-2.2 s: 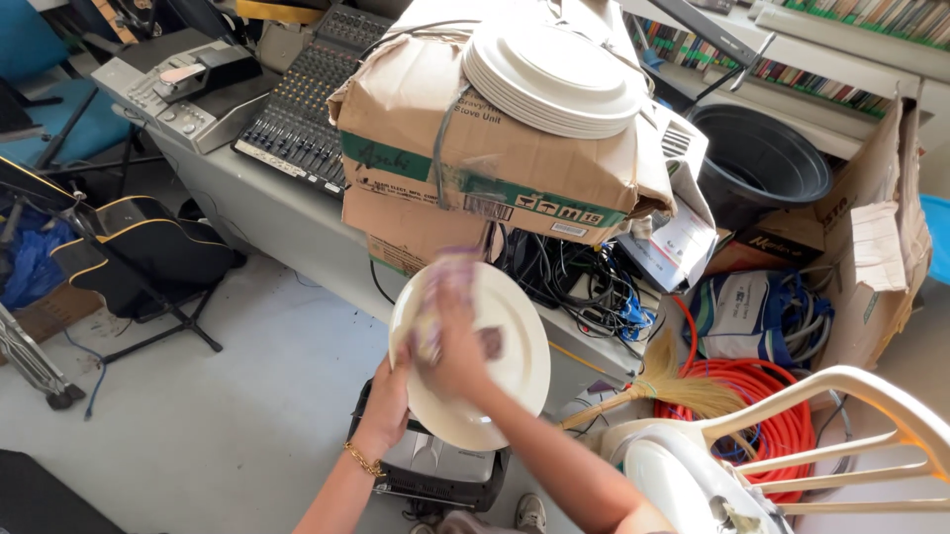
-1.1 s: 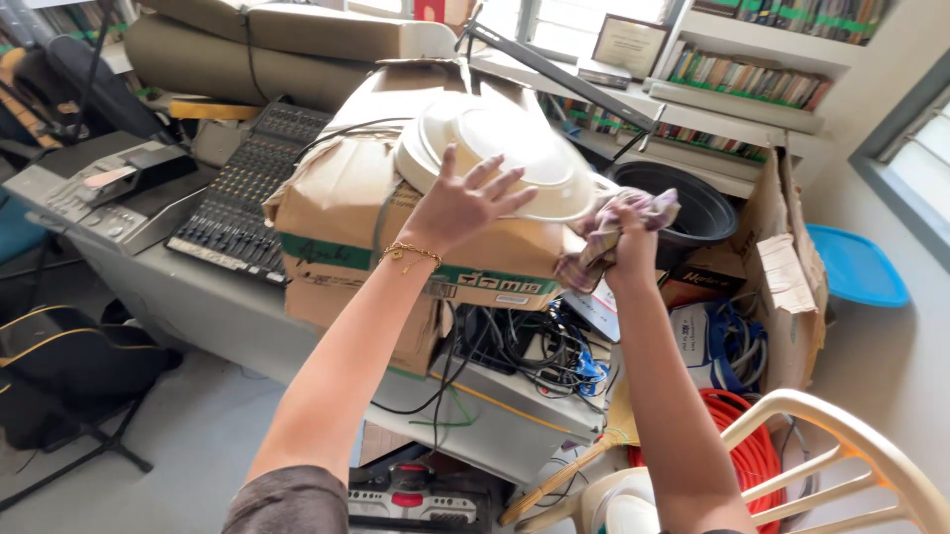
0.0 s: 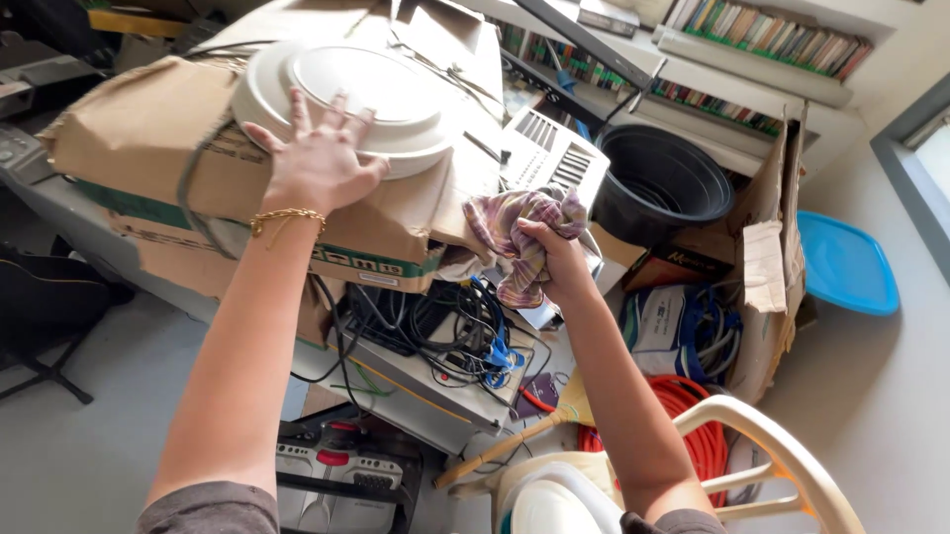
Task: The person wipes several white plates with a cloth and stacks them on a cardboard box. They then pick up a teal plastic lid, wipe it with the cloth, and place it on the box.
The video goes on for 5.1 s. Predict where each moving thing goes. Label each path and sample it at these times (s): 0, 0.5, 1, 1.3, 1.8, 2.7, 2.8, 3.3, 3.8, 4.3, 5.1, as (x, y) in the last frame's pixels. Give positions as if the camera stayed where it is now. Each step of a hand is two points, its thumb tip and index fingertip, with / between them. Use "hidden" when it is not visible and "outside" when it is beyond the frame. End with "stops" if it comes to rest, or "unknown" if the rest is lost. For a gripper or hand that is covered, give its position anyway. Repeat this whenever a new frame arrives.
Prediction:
white plate: (356, 92) (320, 38) stops
white plate: (552, 513) (552, 513) outside outside outside (443, 403) (394, 404) (290, 381) (274, 373) (284, 411) (247, 411)
purple checked cloth: (520, 237) (597, 321) outside outside outside (400, 390) (420, 319) (361, 256) (331, 278) (226, 341) (365, 275)
left hand: (382, 151)/(371, 106) (566, 314)/(588, 288) outside outside (539, 529)/(536, 530) (381, 450)/(413, 408) (338, 457)/(377, 407) (242, 499)/(275, 422) (231, 470)/(264, 387) (243, 457)/(273, 407) outside/(237, 448)
right hand: (529, 223)/(522, 220) (578, 311)/(582, 312) outside outside outside (399, 381)/(394, 339) (442, 326)/(429, 301) (324, 248)/(333, 256) (296, 284)/(309, 278) (217, 343)/(195, 328) (333, 264)/(337, 258)

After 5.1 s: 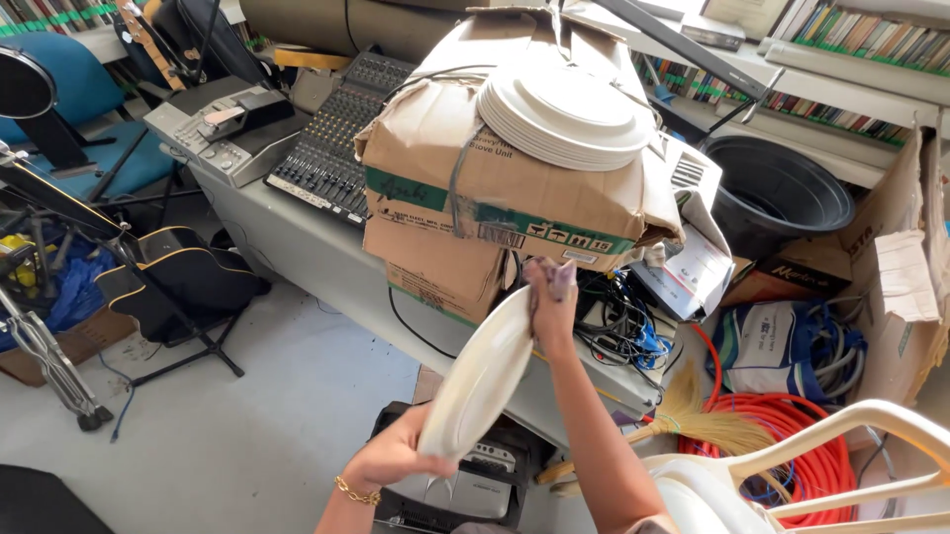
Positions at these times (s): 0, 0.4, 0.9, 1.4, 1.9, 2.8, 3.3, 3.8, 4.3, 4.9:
white plate: (479, 378) (475, 385) (486, 389) (464, 345) (476, 360) (470, 378) (607, 335) (627, 164) (588, 105) (529, 76)
purple checked cloth: (555, 277) (523, 317) (498, 347) (497, 401) (585, 323) (484, 318) (745, 312) (762, 202) (650, 164) (763, 265)
left hand: (449, 465)/(469, 407) (443, 424)/(459, 377) (457, 384)/(476, 379) (407, 369)/(438, 356) (395, 372)/(400, 331) (400, 355)/(415, 349) (514, 381)/(541, 352) (554, 176)/(601, 149) (595, 166)/(606, 138) (713, 273)/(731, 255)
right hand: (532, 267)/(529, 263) (504, 320)/(505, 295) (480, 342)/(479, 311) (496, 395)/(515, 360) (567, 345)/(557, 322) (455, 326)/(472, 282) (709, 299)/(700, 263) (718, 194)/(734, 181) (636, 148)/(641, 146) (733, 246)/(742, 251)

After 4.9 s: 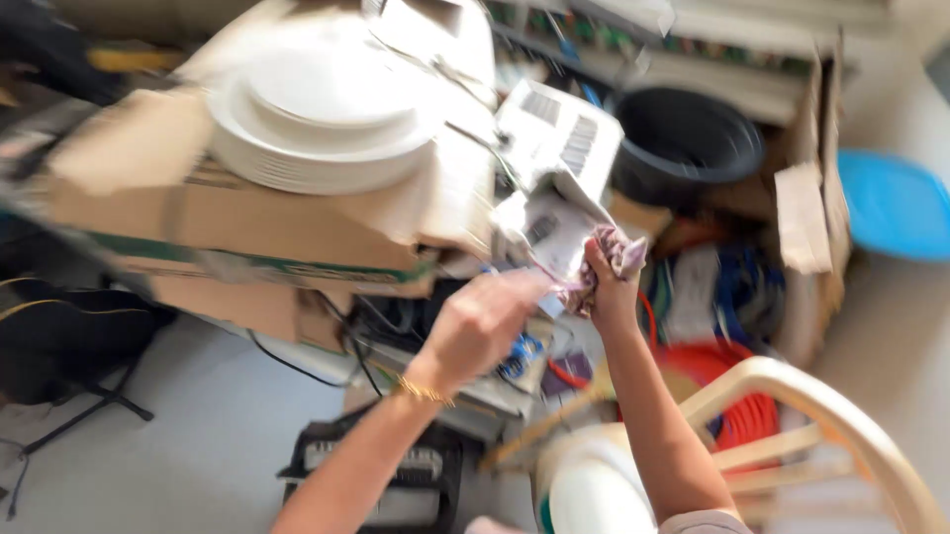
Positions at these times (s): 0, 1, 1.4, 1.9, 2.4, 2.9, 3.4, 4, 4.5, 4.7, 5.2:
white plate: (598, 500) outside (608, 519) (501, 416) (395, 444) (323, 416) (324, 444) (342, 414) (287, 410) (298, 417) (301, 426)
purple checked cloth: (612, 261) outside (674, 513) (516, 373) (342, 424) (282, 362) (233, 462) (220, 436) (253, 476) (314, 368) (356, 445)
left hand: (524, 296)/(540, 274) (535, 512)/(509, 503) (560, 527)/(579, 504) (440, 470)/(476, 441) (348, 474)/(381, 441) (252, 497)/(288, 444) (238, 497)/(281, 437) (258, 477)/(277, 420) (183, 451)/(226, 429) (193, 456)/(236, 440) outside
right hand: (578, 243)/(590, 247) outside (652, 511)/(654, 512) (524, 372)/(517, 349) (288, 402)/(292, 410) (255, 380)/(281, 328) (188, 439)/(127, 408) (197, 435)/(195, 388) (227, 480)/(252, 412) (280, 378)/(320, 338) (384, 374)/(369, 391)

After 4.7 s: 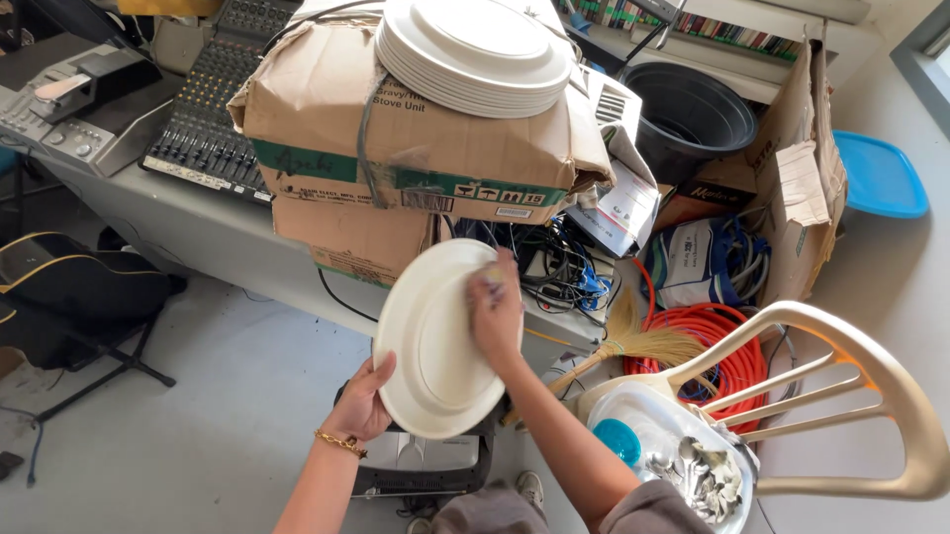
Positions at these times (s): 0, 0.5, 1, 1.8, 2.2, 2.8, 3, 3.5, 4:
white plate: (447, 338) (464, 340) (470, 384) (464, 339) (618, 316) (520, 51) (492, 28) (485, 33) (460, 41)
purple checked cloth: (491, 286) (498, 358) (543, 327) (455, 378) (669, 266) (583, 116) (574, 95) (612, 58) (559, 99)
left hand: (390, 361)/(411, 353) (396, 405)/(397, 400) (398, 333)/(397, 320) (398, 323)/(409, 323) (525, 340)/(563, 321) (488, 87)/(505, 44) (522, 87)/(517, 55) (474, 95)/(468, 73) (414, 40)/(355, 46)
right hand: (469, 293)/(490, 264) (529, 297)/(496, 319) (524, 327)/(526, 315) (423, 388)/(417, 345) (644, 271)/(622, 278) (593, 73)/(595, 70) (552, 56)/(557, 57) (587, 39)/(587, 33) (529, 45)/(530, 47)

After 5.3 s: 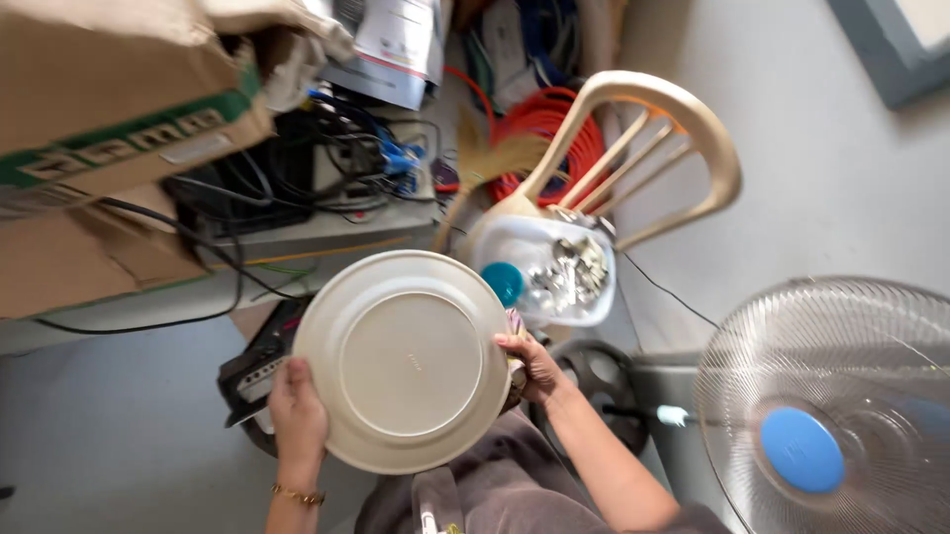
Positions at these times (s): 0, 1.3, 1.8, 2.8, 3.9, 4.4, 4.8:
white plate: (405, 362) outside outside outside hidden hidden hidden
stack of white plates: (404, 363) outside outside outside hidden hidden hidden
purple checked cloth: (515, 356) (126, 481) outside outside hidden hidden hidden
left hand: (294, 364)/(310, 361) outside outside unknown
right hand: (503, 346)/(488, 335) (59, 469)/(81, 456) outside outside unknown

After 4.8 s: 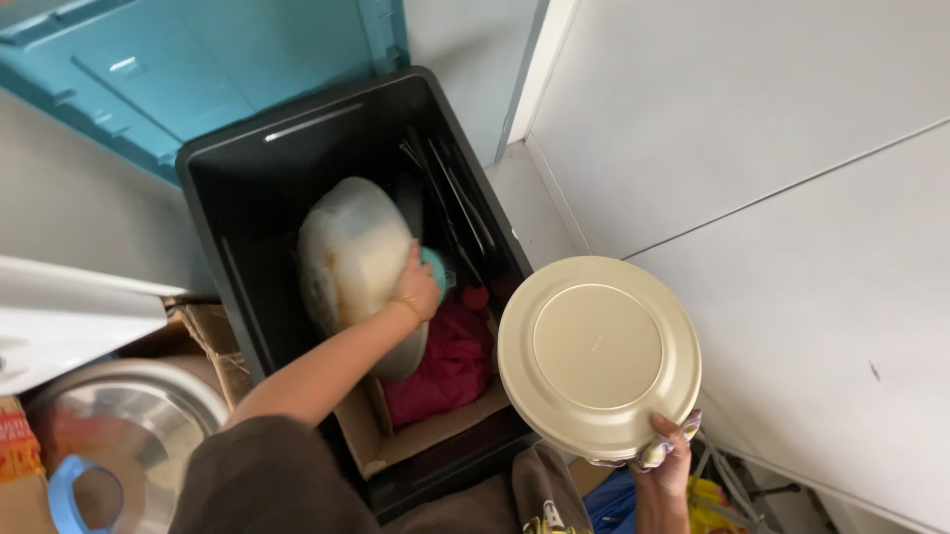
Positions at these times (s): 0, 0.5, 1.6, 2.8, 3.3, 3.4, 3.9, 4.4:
white plate: (600, 353) (491, 279) hidden hidden hidden hidden hidden hidden
stack of white plates: (600, 360) (492, 280) (409, 227) hidden hidden hidden hidden hidden
purple checked cloth: (662, 446) (563, 329) (459, 328) outside outside outside outside outside
large stained metal bowl: (361, 273) (339, 274) (358, 274) (307, 409) hidden hidden hidden hidden
left hand: (431, 294)/(422, 291) (394, 300)/(384, 301) (415, 298)/(410, 283) outside outside outside outside outside
right hand: (658, 421)/(671, 398) (537, 320)/(556, 306) (432, 297)/(438, 294) outside outside outside outside outside

